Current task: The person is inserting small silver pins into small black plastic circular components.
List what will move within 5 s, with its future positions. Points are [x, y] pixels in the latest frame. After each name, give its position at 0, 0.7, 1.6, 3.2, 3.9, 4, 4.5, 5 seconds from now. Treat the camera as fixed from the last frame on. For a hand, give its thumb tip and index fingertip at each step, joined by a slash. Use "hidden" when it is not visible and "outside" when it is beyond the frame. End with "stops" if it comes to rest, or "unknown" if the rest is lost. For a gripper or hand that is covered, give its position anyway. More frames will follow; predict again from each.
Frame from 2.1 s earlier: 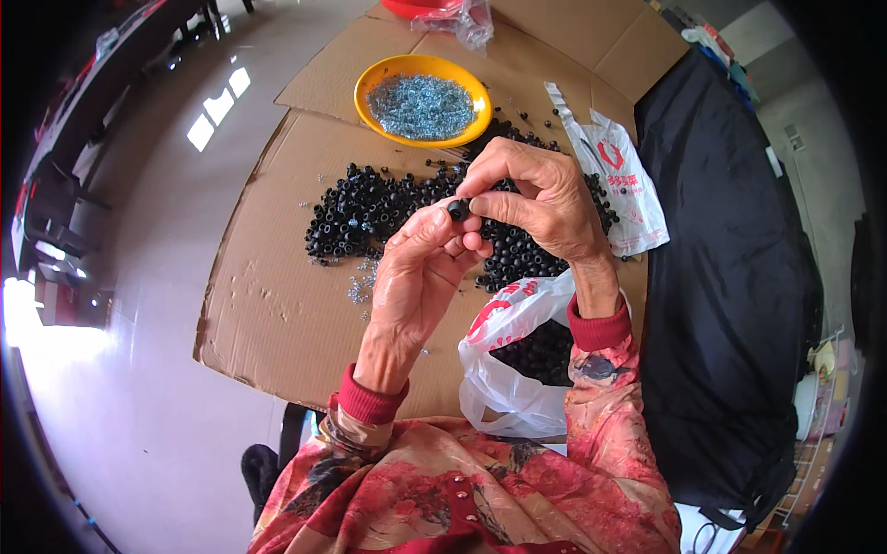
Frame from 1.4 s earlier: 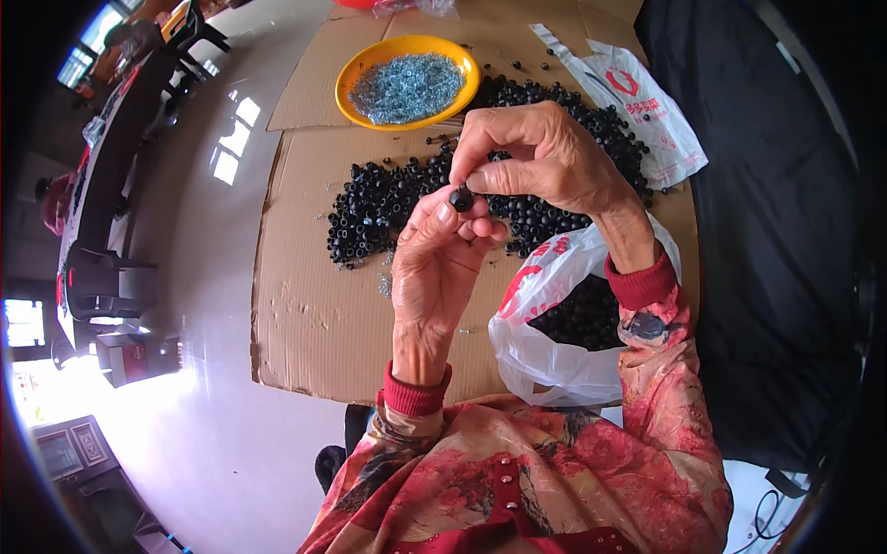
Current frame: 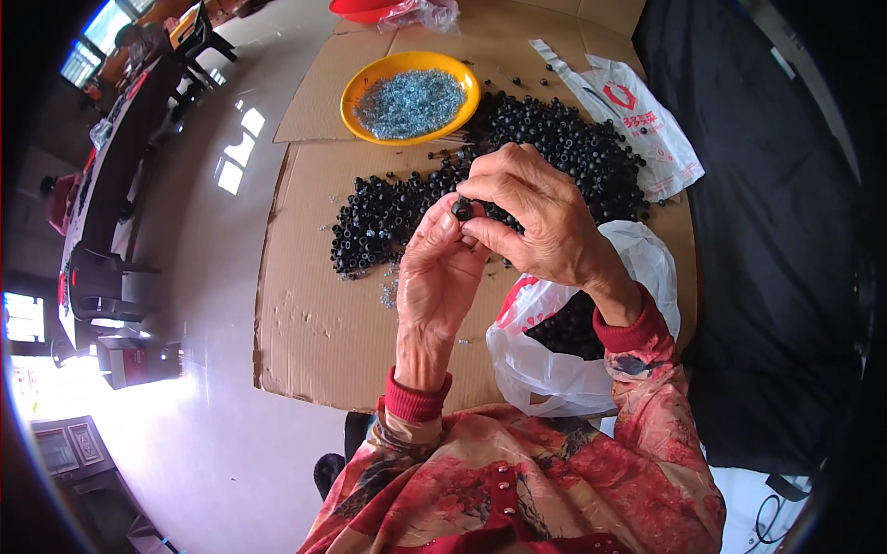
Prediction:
black round plastic component: [463, 209] [464, 220] [471, 230] hidden hidden hidden hidden hidden
black round plastic component: hidden hidden hidden [487, 259] [482, 206] [470, 208] [468, 209] [392, 205]
left hand: [446, 214]/[460, 191] [451, 226]/[451, 215] [459, 230]/[454, 219] [372, 213]/[380, 200] [455, 223]/[463, 200] [445, 223]/[451, 201] [439, 214]/[452, 204] [369, 217]/[389, 206]
right hand: [476, 226]/[470, 197] [478, 231]/[468, 205] [482, 242]/[475, 223] [489, 242]/[488, 235] [477, 212]/[475, 199] [470, 213]/[464, 201] [464, 224]/[444, 207] [460, 182]/[455, 167]

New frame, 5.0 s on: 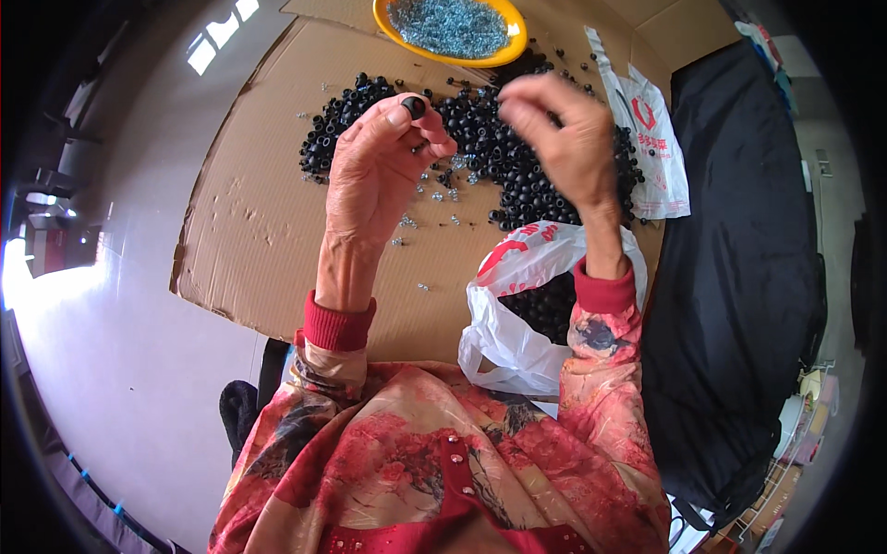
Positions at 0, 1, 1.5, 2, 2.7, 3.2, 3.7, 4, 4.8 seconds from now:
black round plastic component: [413, 107] [444, 126] [465, 130] [439, 120] [399, 106] [392, 102] [402, 106] [405, 107] [434, 120]
small silver pin: hidden [509, 147] [471, 127] hidden hidden hidden hidden hidden hidden
left hand: [394, 106]/[421, 104] [424, 127]/[454, 120] [449, 130]/[463, 116] [423, 129]/[446, 112] [382, 111]/[407, 102] [374, 113]/[405, 100] [381, 109]/[405, 106] [382, 113]/[412, 104] [417, 126]/[443, 118]
right hand: [504, 113]/[506, 96] [513, 154]/[518, 145] [479, 129]/[483, 119] [442, 121]/[449, 102] [478, 183]/[478, 182] [505, 210]/[505, 207] [506, 202]/[510, 205] [496, 210]/[500, 206] [523, 162]/[527, 150]

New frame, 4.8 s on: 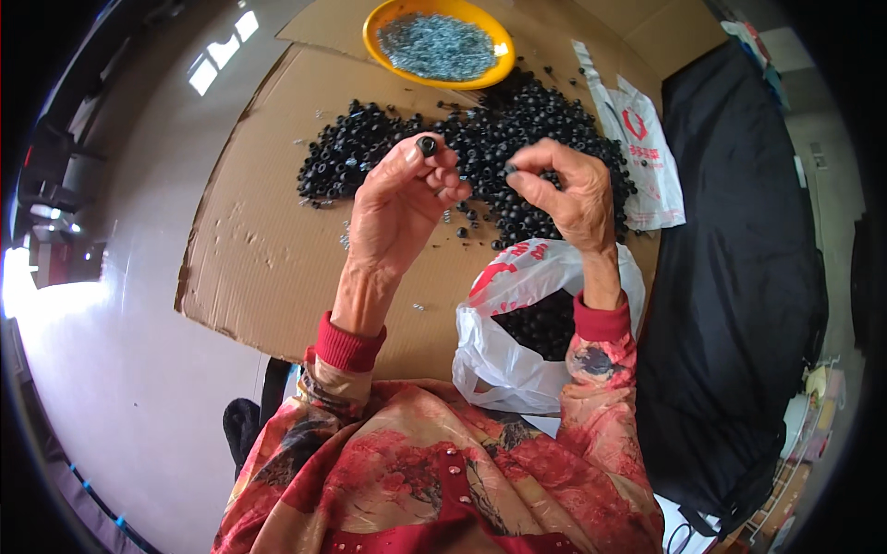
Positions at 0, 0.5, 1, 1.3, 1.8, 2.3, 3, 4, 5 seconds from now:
black round plastic component: [427, 145] [456, 153] [458, 153] [457, 153] [458, 152] [465, 158] [470, 156] [474, 162] [477, 161]
small black plastic insert: [511, 169] [475, 151] [486, 147] [486, 146] [489, 147] [477, 153] [482, 151] stops
left hand: [409, 152]/[434, 144] [439, 152]/[459, 141] [441, 155]/[465, 145] [438, 156]/[464, 146] [440, 155]/[464, 142] [449, 165]/[466, 150] [455, 162]/[470, 149] [446, 158]/[466, 157] [451, 162]/[470, 156]
right hand: [512, 183]/[516, 172] [480, 161]/[484, 139] [491, 160]/[494, 145] [490, 154]/[496, 137] [493, 152]/[499, 138] [488, 159]/[490, 141] [490, 154]/[485, 140] [496, 161]/[493, 152] [495, 156]/[494, 156]

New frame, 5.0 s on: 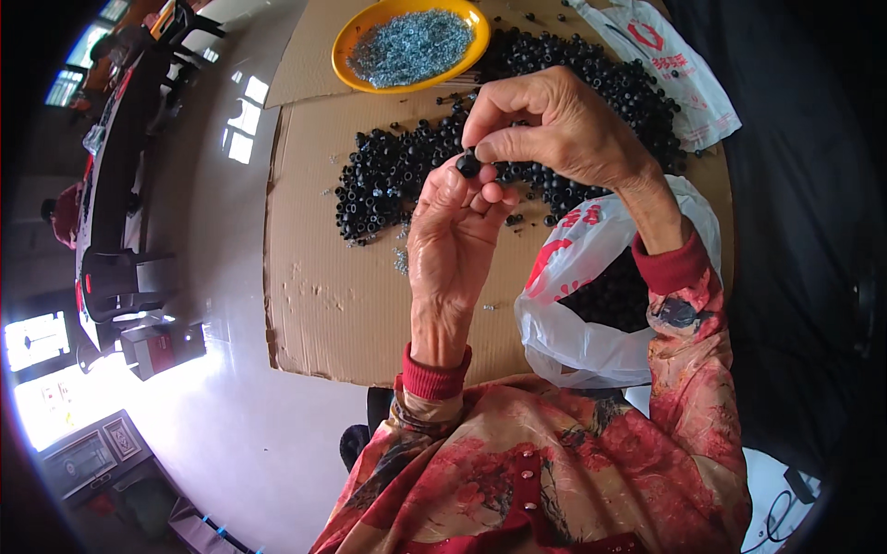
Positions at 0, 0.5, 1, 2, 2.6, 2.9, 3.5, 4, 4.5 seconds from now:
black round plastic component: [468, 165] [473, 165] [474, 163] [582, 219] hidden hidden hidden hidden hidden
black round plastic component: [513, 219] [513, 219] [513, 219] [513, 219] [513, 219] [512, 216] [492, 185] [445, 181] [393, 175]
left hand: [445, 176]/[463, 160] [449, 177]/[466, 160] [455, 175]/[470, 156] [409, 163]/[432, 150] [386, 173]/[404, 160] [398, 166]/[413, 154] [497, 197]/[487, 160] [439, 180]/[442, 156] [381, 183]/[397, 167]
right hand: [479, 154]/[481, 153] [488, 158]/[487, 147] [489, 172]/[475, 147] [598, 228]/[595, 208] [535, 216]/[537, 207] [520, 218]/[521, 208] [507, 175]/[500, 180] [459, 188]/[432, 174] [497, 194]/[494, 189]

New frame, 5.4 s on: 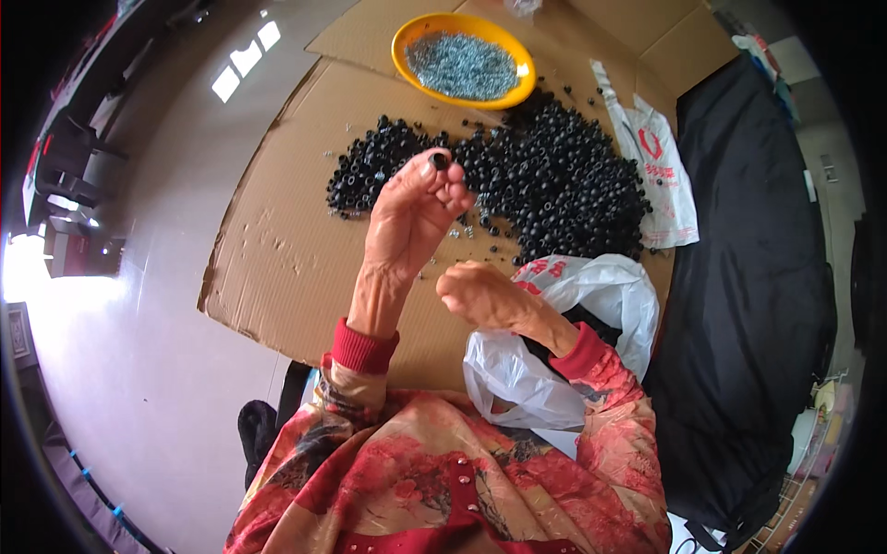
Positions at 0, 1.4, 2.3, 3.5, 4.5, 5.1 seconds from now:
black round plastic component: [439, 161] [490, 160] [483, 168] [506, 165] [504, 157] [502, 167]
left hand: [423, 165]/[444, 150] [462, 154]/[482, 143] [456, 169]/[479, 160] [483, 167]/[501, 156] [489, 168]/[501, 156] [481, 171]/[503, 163]
right hand: [452, 297]/[455, 291] [643, 126]/[670, 74] [538, 164]/[528, 155] [526, 163]/[531, 149] [526, 159]/[524, 140] [525, 170]/[525, 154]

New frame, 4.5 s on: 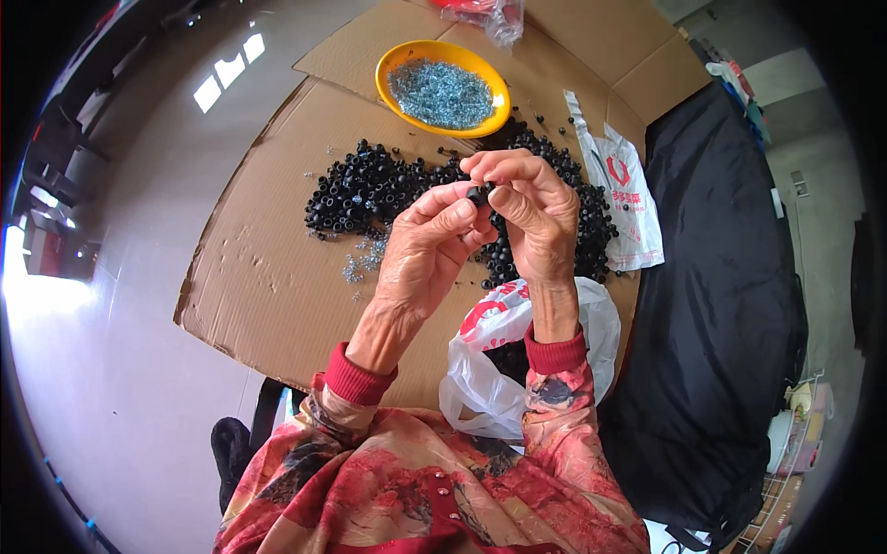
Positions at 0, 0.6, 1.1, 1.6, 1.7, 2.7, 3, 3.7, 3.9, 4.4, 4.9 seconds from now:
black round plastic component: [477, 197] [477, 204] [481, 202] [479, 202] [480, 202] [466, 212] [443, 184] [429, 184] [444, 202] [483, 213] [551, 328]
left hand: [461, 202]/[472, 190] [453, 205]/[473, 197] [459, 206]/[475, 196] [459, 206]/[474, 198] [458, 207]/[473, 197] [451, 213]/[463, 200] [429, 190]/[440, 173] [415, 191]/[437, 179] [426, 202]/[448, 194] [461, 210]/[478, 211] [442, 205]/[451, 200]
right hand: [495, 194]/[493, 177] [493, 205]/[494, 189] [496, 198]/[498, 186] [497, 200]/[501, 187] [492, 209]/[499, 189] [476, 222]/[483, 202] [456, 198]/[460, 171] [478, 245]/[482, 239] [474, 229]/[485, 193] [486, 225]/[495, 211] [552, 331]/[560, 318]

